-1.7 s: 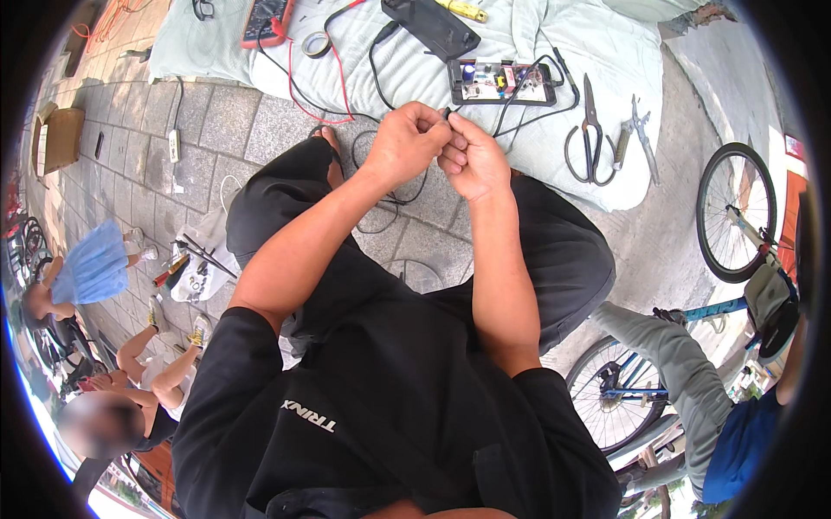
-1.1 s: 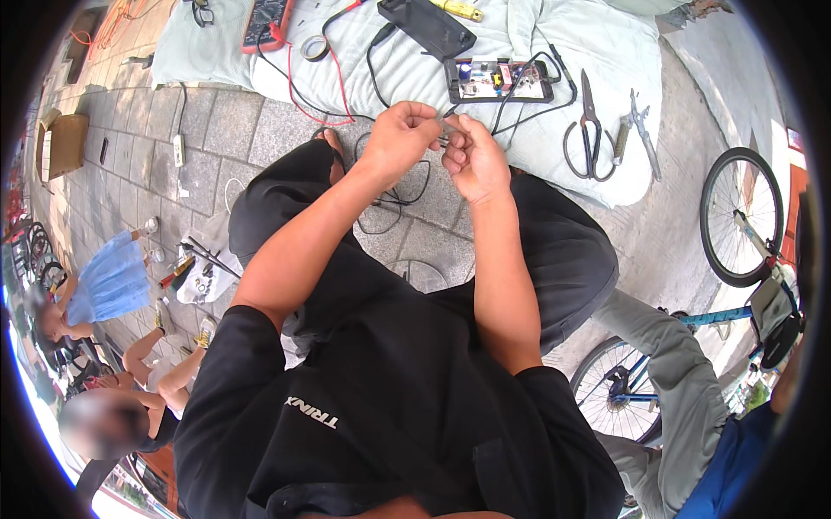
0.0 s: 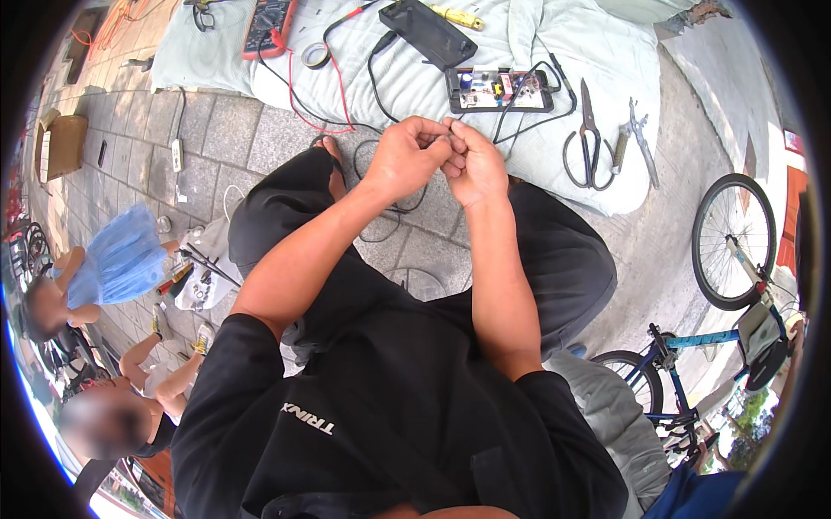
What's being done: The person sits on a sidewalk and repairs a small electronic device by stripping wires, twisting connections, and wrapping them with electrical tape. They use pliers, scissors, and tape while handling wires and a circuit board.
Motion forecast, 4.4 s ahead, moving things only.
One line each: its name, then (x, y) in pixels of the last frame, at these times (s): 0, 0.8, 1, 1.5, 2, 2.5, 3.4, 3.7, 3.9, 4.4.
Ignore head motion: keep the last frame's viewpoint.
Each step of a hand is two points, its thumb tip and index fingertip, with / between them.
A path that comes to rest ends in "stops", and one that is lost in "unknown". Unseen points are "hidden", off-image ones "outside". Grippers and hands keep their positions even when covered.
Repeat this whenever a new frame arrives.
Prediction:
black cable with stripped wire ends: (445, 134) (452, 131) (453, 130) (454, 131) (446, 141) (438, 138) (466, 129) (469, 133) (476, 131) (474, 108)
left hand: (450, 142)/(449, 136) (447, 138)/(448, 135) (451, 134)/(450, 134) (459, 133)/(455, 133) (437, 124)/(447, 132) (434, 123)/(442, 119) (458, 128)/(459, 127) (461, 135)/(461, 135) (465, 130)/(469, 128) (460, 111)/(467, 114)
right hand: (457, 123)/(448, 124) (467, 118)/(453, 119) (463, 117)/(453, 119) (462, 117)/(452, 118) (468, 150)/(455, 142) (448, 151)/(453, 142) (490, 141)/(498, 131) (480, 142)/(482, 136) (485, 143)/(487, 138) (489, 102)/(492, 89)

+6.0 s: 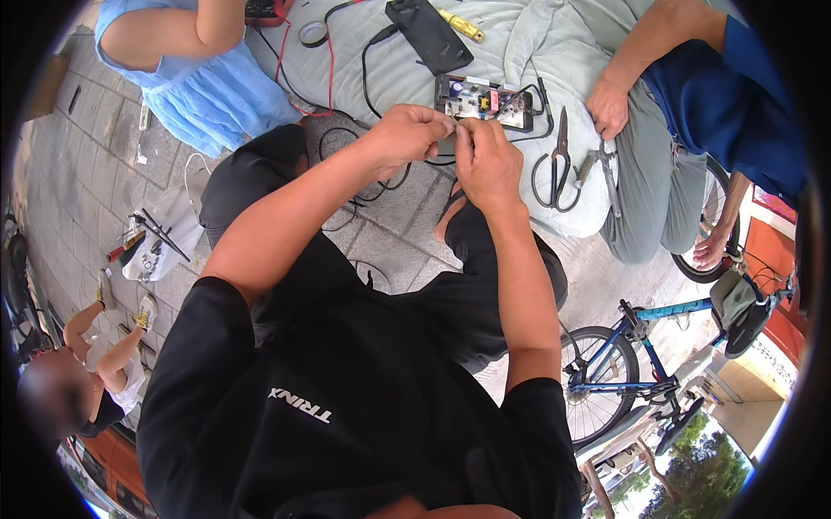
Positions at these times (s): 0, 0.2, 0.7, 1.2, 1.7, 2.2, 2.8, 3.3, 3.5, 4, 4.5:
black cable with stripped wire ends: (456, 123) (455, 129) (456, 127) (446, 126) (429, 124) (423, 112) (419, 111) (421, 108) (428, 114) (423, 99) (420, 91)
left hand: (450, 127)/(456, 132) (450, 130)/(454, 133) (450, 130)/(454, 132) (442, 128)/(446, 128) (425, 122)/(429, 119) (419, 108)/(424, 109) (418, 106)/(419, 109) (418, 103)/(421, 108) (422, 103)/(424, 108) (421, 92)/(427, 96) (419, 84)/(426, 89)
right hand: (461, 131)/(465, 125) (459, 136)/(462, 132) (460, 138)/(462, 131) (453, 134)/(460, 137) (440, 125)/(440, 137) (425, 114)/(426, 125) (422, 117)/(429, 130) (426, 110)/(425, 124) (438, 117)/(436, 134) (567, 243)/(564, 243) (563, 266)/(558, 266)

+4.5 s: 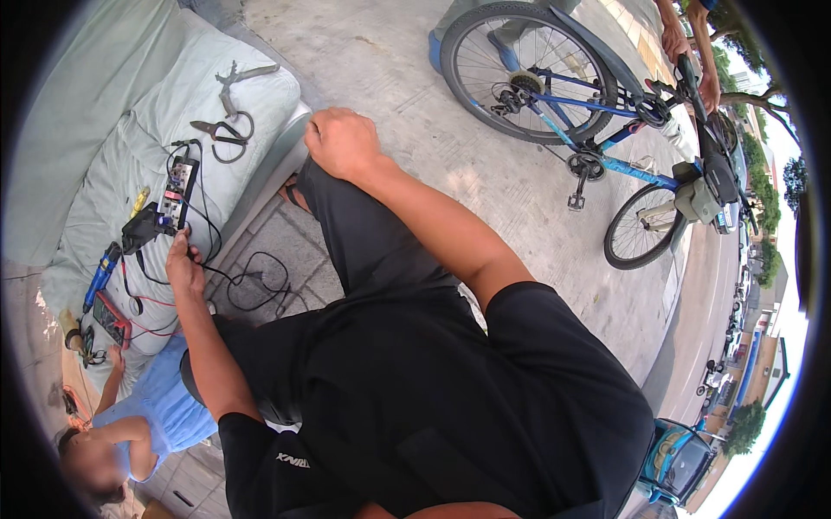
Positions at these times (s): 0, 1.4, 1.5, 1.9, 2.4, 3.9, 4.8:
right hand: (311, 127)/(320, 129) (302, 128)/(312, 129) (303, 128)/(312, 130) (302, 128)/(311, 129) (300, 128)/(309, 128) (200, 227)/(195, 226) (186, 236)/(193, 245)

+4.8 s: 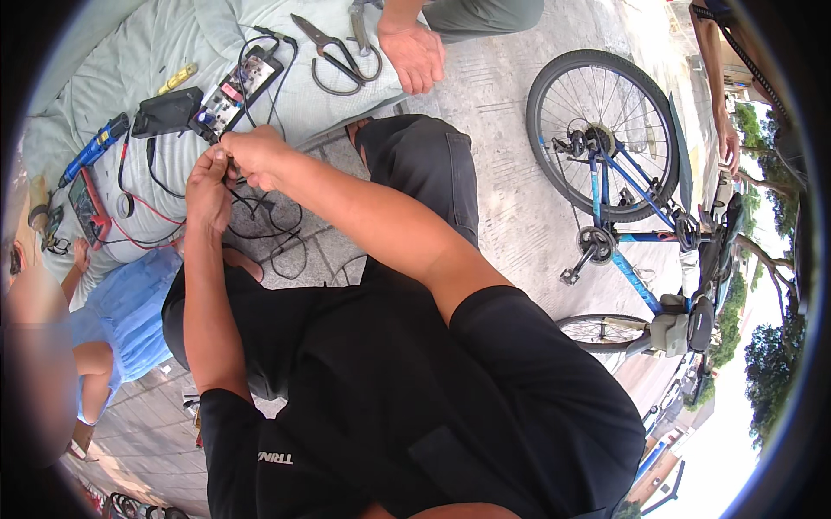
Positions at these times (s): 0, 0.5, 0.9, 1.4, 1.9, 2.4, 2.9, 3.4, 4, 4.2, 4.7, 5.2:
black cable with stripped wire ends: (223, 151) (218, 148) (222, 150) (220, 149) (218, 149) (206, 155) (201, 159) (217, 149) (234, 145) stops
left hand: (221, 148)/(232, 144) (222, 149)/(230, 142) (220, 149)/(229, 144) (220, 149)/(229, 143) (218, 149)/(227, 143) (200, 158)/(204, 154) (193, 163)/(198, 159) (206, 154)/(214, 149) (230, 146)/(240, 144) (230, 145)/(240, 143) (232, 141)/(242, 139) (234, 139)/(243, 137)
right hand: (223, 145)/(228, 160) (234, 159)/(228, 153) (222, 143)/(230, 156) (235, 160)/(232, 152) (232, 153)/(250, 159) (562, 160)/(578, 149) (556, 149)/(559, 148) (416, 79)/(416, 69) (244, 141)/(231, 130) (243, 144)/(229, 140) (235, 138)/(240, 140) (245, 148)/(239, 133)

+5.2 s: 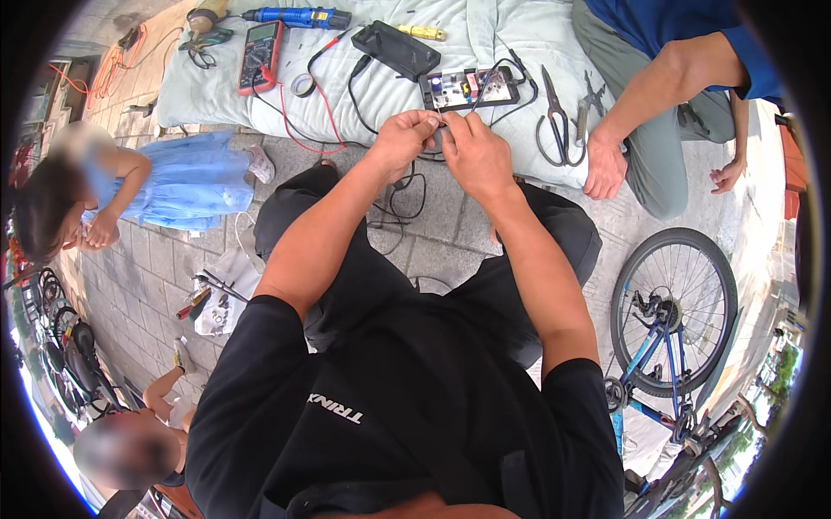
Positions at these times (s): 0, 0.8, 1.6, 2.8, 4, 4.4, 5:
black cable with stripped wire ends: (439, 119) (429, 116) (424, 112) (416, 113) (438, 124) stops
left hand: (440, 120)/(447, 124) (423, 115)/(431, 118) (418, 115)/(428, 117) (417, 113)/(429, 114) (437, 119)/(445, 123) stops
right hand: (449, 135)/(454, 121) (435, 136)/(442, 129) (429, 129)/(439, 127) (430, 137)/(433, 124) (442, 131)/(441, 141) (456, 130)/(457, 124) (445, 123)/(453, 124)

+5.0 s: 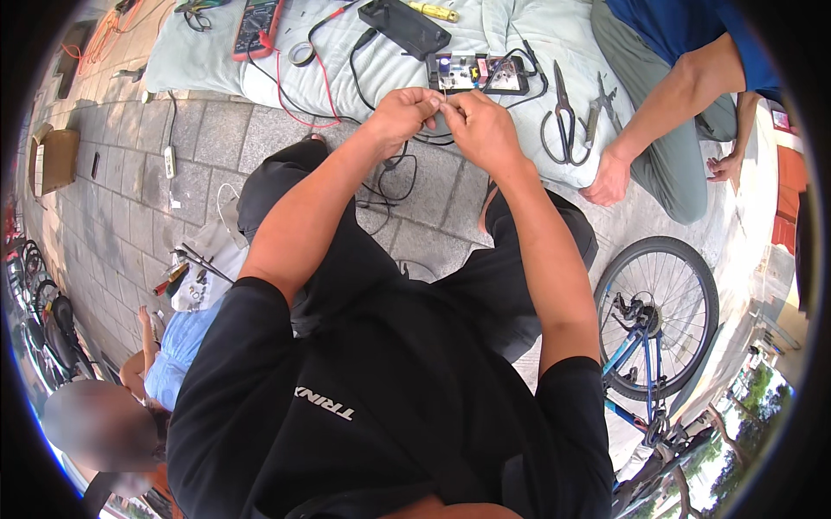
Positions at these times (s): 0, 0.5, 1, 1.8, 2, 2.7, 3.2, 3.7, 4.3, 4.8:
black cable with stripped wire ends: (443, 101) (450, 104) (429, 95) (419, 90) stops
left hand: (443, 101)/(449, 105) (440, 101)/(447, 106) (427, 97)/(436, 100) (414, 94)/(424, 96) stops
right hand: (448, 106)/(455, 108) (460, 107)/(462, 104) (445, 114)/(447, 110) (428, 96)/(429, 113) (426, 101)/(430, 115) (435, 86)/(428, 107) (429, 115)/(428, 100) (424, 113)/(428, 101) (429, 113)/(437, 101) (423, 96)/(433, 103)

